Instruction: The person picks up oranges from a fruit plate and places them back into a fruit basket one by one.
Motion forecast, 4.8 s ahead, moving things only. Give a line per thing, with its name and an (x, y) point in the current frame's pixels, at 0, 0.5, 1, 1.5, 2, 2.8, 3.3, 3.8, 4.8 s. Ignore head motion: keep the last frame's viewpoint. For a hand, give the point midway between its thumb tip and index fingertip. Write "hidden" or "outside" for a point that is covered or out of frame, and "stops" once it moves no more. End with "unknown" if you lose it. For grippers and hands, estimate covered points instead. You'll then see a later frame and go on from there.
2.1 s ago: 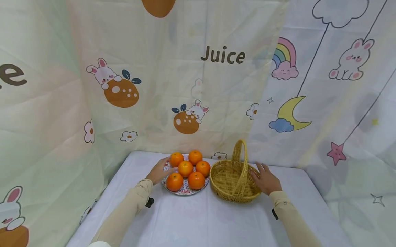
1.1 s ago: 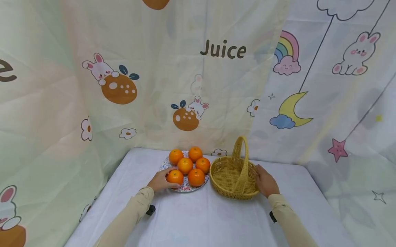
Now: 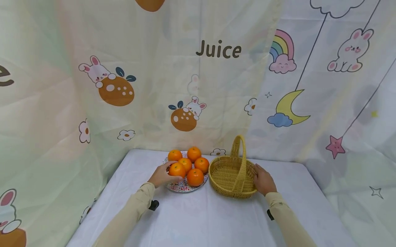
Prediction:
orange: (177, 171) (199, 166) (220, 170) (224, 175) (228, 178) (227, 181) stops
left hand: (181, 170) (202, 166) (224, 170) (228, 177) (232, 180) (229, 175) (215, 166) (205, 169) (203, 177)

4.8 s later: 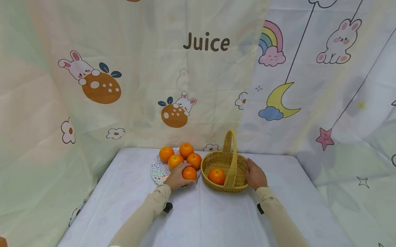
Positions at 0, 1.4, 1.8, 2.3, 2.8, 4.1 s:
orange: (189, 174) (201, 160) (218, 161) (228, 164) (234, 170) (238, 178)
left hand: (195, 174) (208, 159) (225, 161) (234, 165) (240, 172) (232, 172)

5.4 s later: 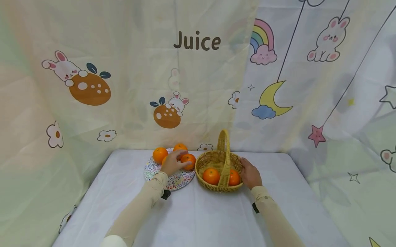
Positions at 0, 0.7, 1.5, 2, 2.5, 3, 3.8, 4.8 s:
orange: (166, 163) (170, 164) (173, 166) (173, 166) (172, 163) (178, 152) (204, 151) (211, 153)
left hand: (190, 158) (173, 157) (176, 161) (176, 163) (175, 161) (182, 151) (208, 148) (215, 151)

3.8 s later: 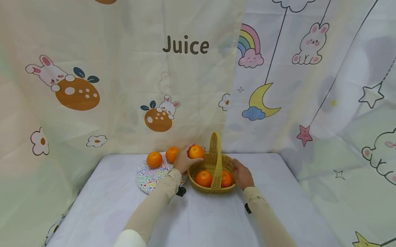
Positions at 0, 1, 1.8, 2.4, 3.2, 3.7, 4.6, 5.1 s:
orange: (196, 153) (203, 155) (220, 159) (223, 161) (223, 165) stops
left hand: (200, 151) (207, 153) (224, 156) (226, 159) (222, 158) (211, 153) (188, 156) (183, 161)

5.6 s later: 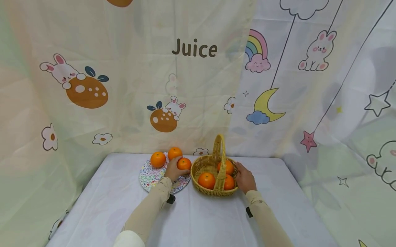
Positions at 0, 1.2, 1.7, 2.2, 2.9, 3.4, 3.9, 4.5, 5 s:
orange: (184, 165) (183, 158) (188, 154) (198, 156) (206, 161) (208, 163) (206, 167) stops
left hand: (187, 163) (185, 156) (191, 153) (202, 155) (210, 159) (211, 161) (209, 160) (190, 152) (168, 150)

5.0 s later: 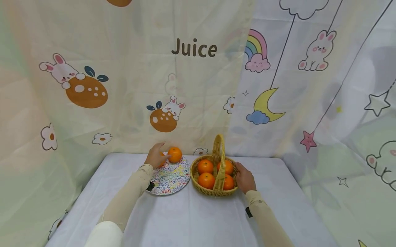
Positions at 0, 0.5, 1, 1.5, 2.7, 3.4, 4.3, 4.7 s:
orange: (160, 160) (159, 159) (159, 159) (158, 160) (160, 156) (178, 152) (208, 162) (213, 164)
left hand: (168, 150) (157, 155) (159, 158) (158, 157) (160, 155) (180, 151) (210, 161) (216, 164)

